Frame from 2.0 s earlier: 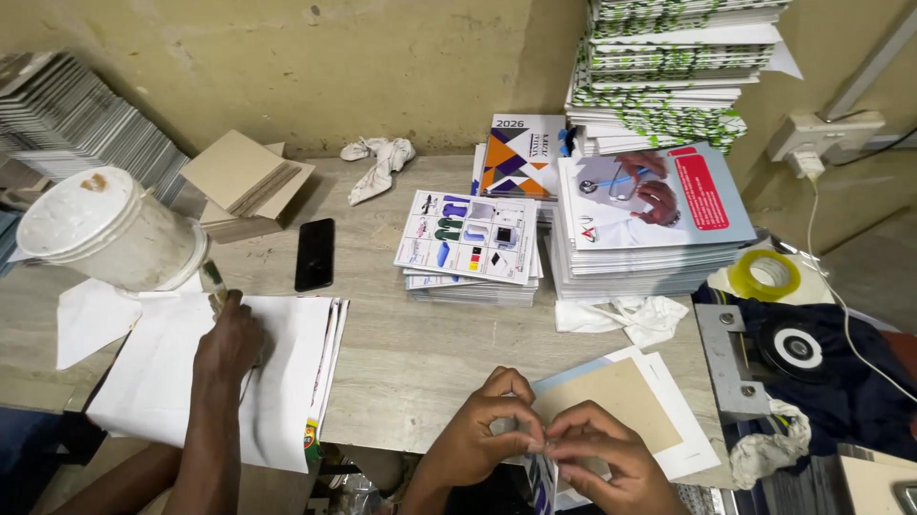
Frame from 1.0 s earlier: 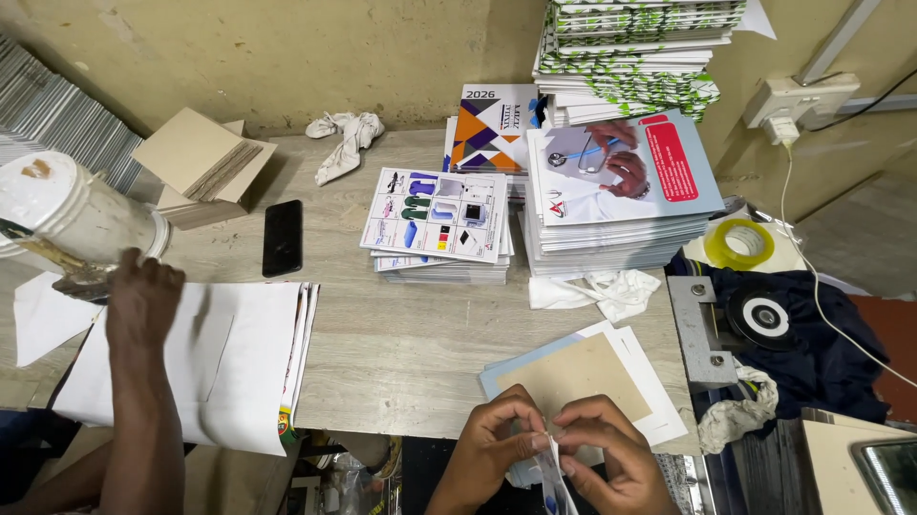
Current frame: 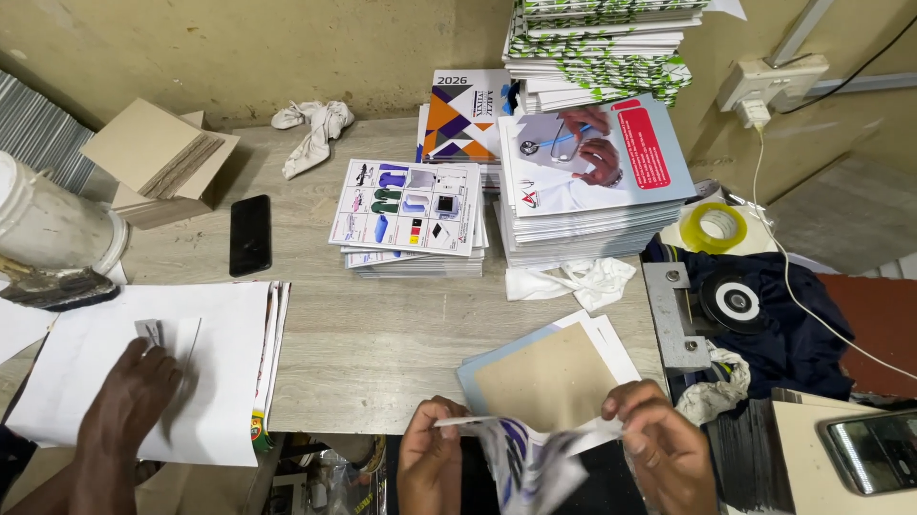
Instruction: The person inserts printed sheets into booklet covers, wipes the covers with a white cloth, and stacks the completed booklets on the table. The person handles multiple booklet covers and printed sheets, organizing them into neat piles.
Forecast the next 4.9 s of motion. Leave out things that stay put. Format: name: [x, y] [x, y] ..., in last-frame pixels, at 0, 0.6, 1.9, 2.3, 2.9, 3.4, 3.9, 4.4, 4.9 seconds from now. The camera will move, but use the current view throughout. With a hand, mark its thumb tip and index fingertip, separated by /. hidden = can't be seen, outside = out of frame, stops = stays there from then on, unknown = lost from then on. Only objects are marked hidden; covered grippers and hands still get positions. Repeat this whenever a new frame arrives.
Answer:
printed product-grid sheet: [530, 461] [551, 397] [555, 435] [560, 446] [563, 453] [563, 460] [565, 460] [576, 462] [554, 434]
blue and white AMSL booklet cover: [545, 383] [553, 393] [554, 431] [558, 443] [562, 452] [563, 459] [565, 459] [575, 461] [554, 434]
left hand: [457, 427]/[452, 428] [469, 378]/[460, 376] [456, 410]/[466, 394] [456, 412]/[467, 425] [455, 417]/[467, 433] [450, 423]/[464, 437] [456, 428]/[467, 431] [473, 435]/[484, 428] [457, 372]/[471, 383]
right hand: [627, 436]/[623, 436] [578, 318]/[583, 320] [629, 352]/[620, 354] [635, 357]/[626, 359] [640, 369]/[630, 379] [642, 378]/[633, 391] [645, 380]/[639, 392] [652, 374]/[639, 380] [631, 355]/[629, 365]

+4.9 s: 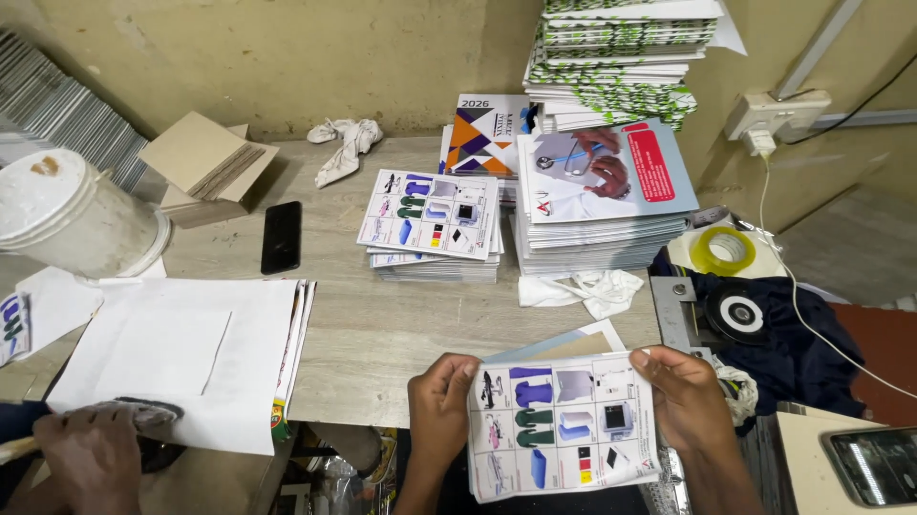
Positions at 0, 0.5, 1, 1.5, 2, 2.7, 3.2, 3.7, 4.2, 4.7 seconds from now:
printed product-grid sheet: [560, 426] [550, 386] [548, 379] [544, 381] [552, 398] [558, 409] [560, 411] [556, 402] [561, 398] [563, 398]
blue and white AMSL booklet cover: [560, 425] [550, 386] [548, 379] [544, 381] [552, 398] [558, 409] [560, 411] [556, 402] [561, 398] [563, 398]
white wiping cloth: [585, 290] [585, 290] [585, 290] [585, 290] [564, 289] [448, 334] [490, 355] [500, 308] [581, 319] [548, 392]
left hand: [471, 362]/[484, 373] [599, 381]/[579, 338] [611, 379]/[585, 336] [495, 366]/[466, 332] [621, 460]/[582, 388] [620, 466]/[594, 412] [564, 437]/[544, 389] [617, 448]/[591, 402] [556, 372]/[538, 335] [527, 342]/[514, 319]
right hand: [636, 356]/[633, 366] [613, 381]/[638, 361] [623, 429]/[609, 465] [618, 428]/[606, 462] [586, 298]/[595, 290] [479, 345]/[485, 356] [527, 347]/[532, 353] [478, 335]/[485, 338] [607, 344]/[613, 354] [539, 443]/[548, 448]

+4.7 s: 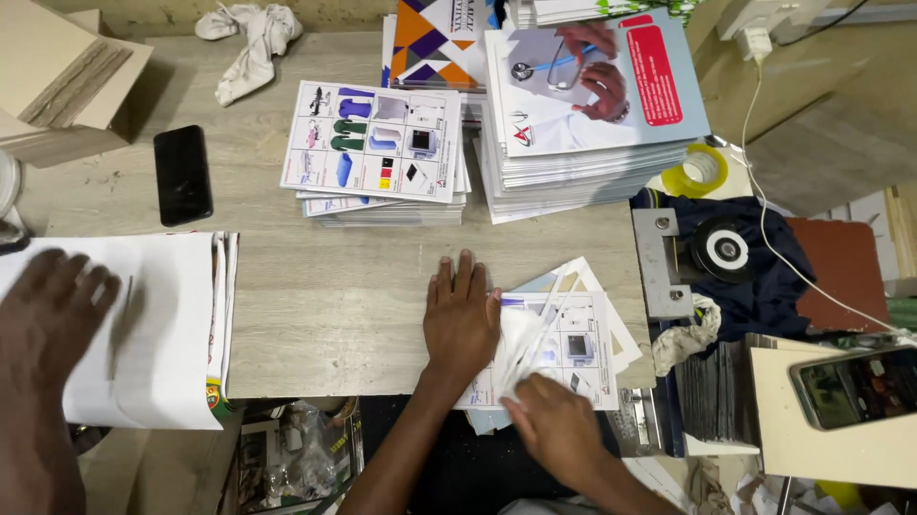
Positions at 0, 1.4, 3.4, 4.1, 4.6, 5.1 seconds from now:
blue and white AMSL booklet cover: [537, 351] [553, 345] [531, 361] [537, 366] [378, 209] [331, 126]
white wiping cloth: [520, 343] [512, 360] [471, 305] [583, 233] stops
left hand: [496, 293]/[480, 266] [488, 295]/[480, 270] [572, 397]/[562, 342] [445, 304]/[448, 321] [247, 222]/[251, 172] [260, 191]/[242, 171]
right hand: [512, 399]/[521, 402] [480, 396]/[492, 380] [522, 293]/[525, 292] [639, 279]/[662, 229] [511, 247]/[489, 216] [423, 211]/[420, 157]

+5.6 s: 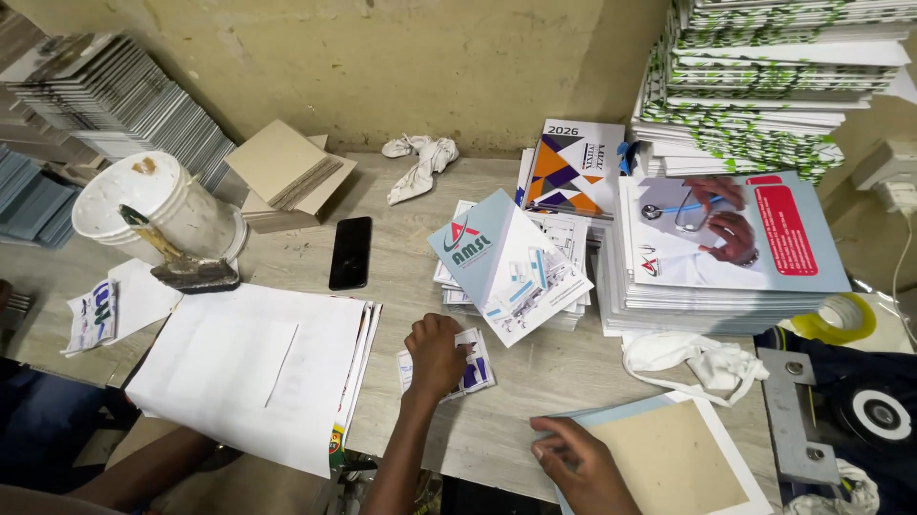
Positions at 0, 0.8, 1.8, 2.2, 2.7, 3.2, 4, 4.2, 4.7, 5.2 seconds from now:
printed product-grid sheet: [447, 366] outside [655, 484] [654, 500] outside outside outside stops
blue and white booklet cover: [662, 458] [662, 458] [653, 474] [652, 489] outside outside outside stops
left hand: [467, 348]/[460, 335] [534, 458]/[526, 456] [563, 446]/[551, 447] [564, 440]/[554, 460] [568, 462]/[551, 432] [562, 492]/[545, 448] [572, 513]/[569, 508] [574, 510]/[571, 510] [574, 506]/[573, 512] [569, 505]/outside
right hand: [536, 447]/[529, 426] [572, 471]/[566, 466] [702, 410]/[704, 415] [718, 437]/[718, 443] [725, 462]/[720, 478] [729, 487]/[715, 483] [757, 506]/outside [761, 508]/outside stops

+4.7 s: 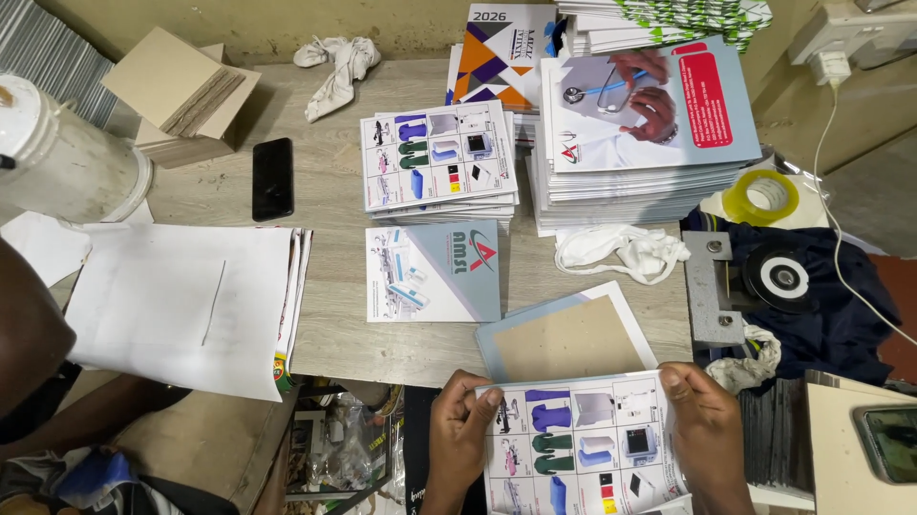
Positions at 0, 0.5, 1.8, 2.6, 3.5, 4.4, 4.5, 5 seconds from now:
white wiping cloth: [620, 250] [620, 250] [620, 250] [620, 250] [620, 250] [620, 250] [620, 250] [587, 249]
printed product-grid sheet: [577, 446] [580, 449] [581, 462] [582, 463] [566, 465] [561, 342] [560, 339] [569, 346]
blue and white booklet cover: [577, 443] [582, 448] [584, 461] [583, 462] [567, 466] [564, 340] [563, 337] [568, 346]
left hand: [497, 390]/[497, 396] [492, 390]/[495, 402] [489, 402]/[500, 401] [498, 400]/[507, 405] [566, 395]/[543, 418] [605, 368]/[581, 314] [566, 372]/[529, 320] [508, 380]/[492, 395]
right hand: [667, 370]/[651, 386] [665, 374]/[649, 387] [667, 383]/[660, 411] [665, 382]/[656, 410] [628, 382]/[634, 417] [629, 386]/[655, 349] [631, 386]/[657, 349] [609, 250]/[618, 233]

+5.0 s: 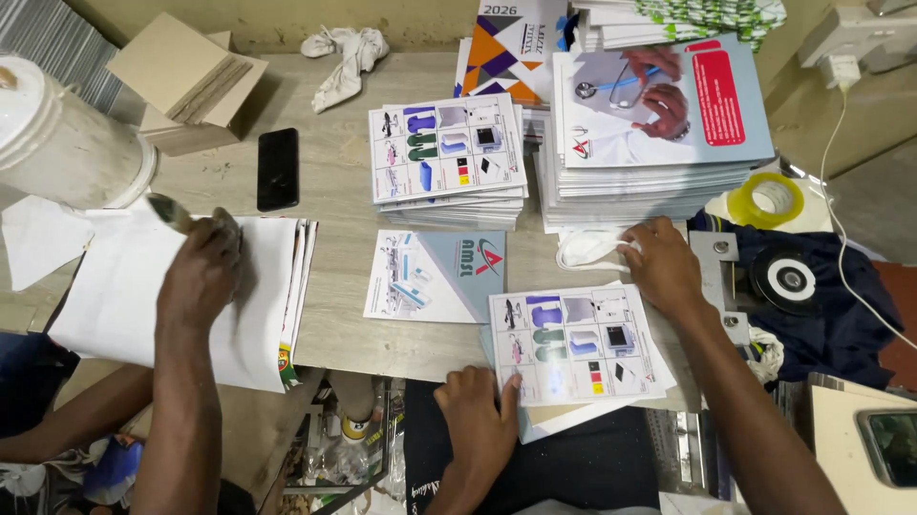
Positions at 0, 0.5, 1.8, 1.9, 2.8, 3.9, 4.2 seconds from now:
white wiping cloth: [595, 249] [564, 319] [592, 322] [580, 335] [652, 354] [498, 405] [612, 283]
printed product-grid sheet: [576, 345] [584, 359] [546, 377] [544, 360] [557, 368] [558, 366] [558, 377]
blue and white booklet cover: [576, 345] [584, 359] [546, 377] [544, 360] [557, 368] [558, 366] [558, 377]
left hand: [514, 378]/[497, 392] [609, 446]/[575, 392] [488, 350]/[540, 320] [502, 335]/[522, 300] [535, 319]/[541, 297] [469, 306]/[495, 290] [464, 307]/[488, 291]
right hand: [618, 251]/[626, 234] [528, 346]/[546, 356] [594, 328]/[595, 353] [572, 350]/[580, 376] [610, 371]/[614, 402] [472, 426]/[488, 440] [616, 292]/[623, 308]

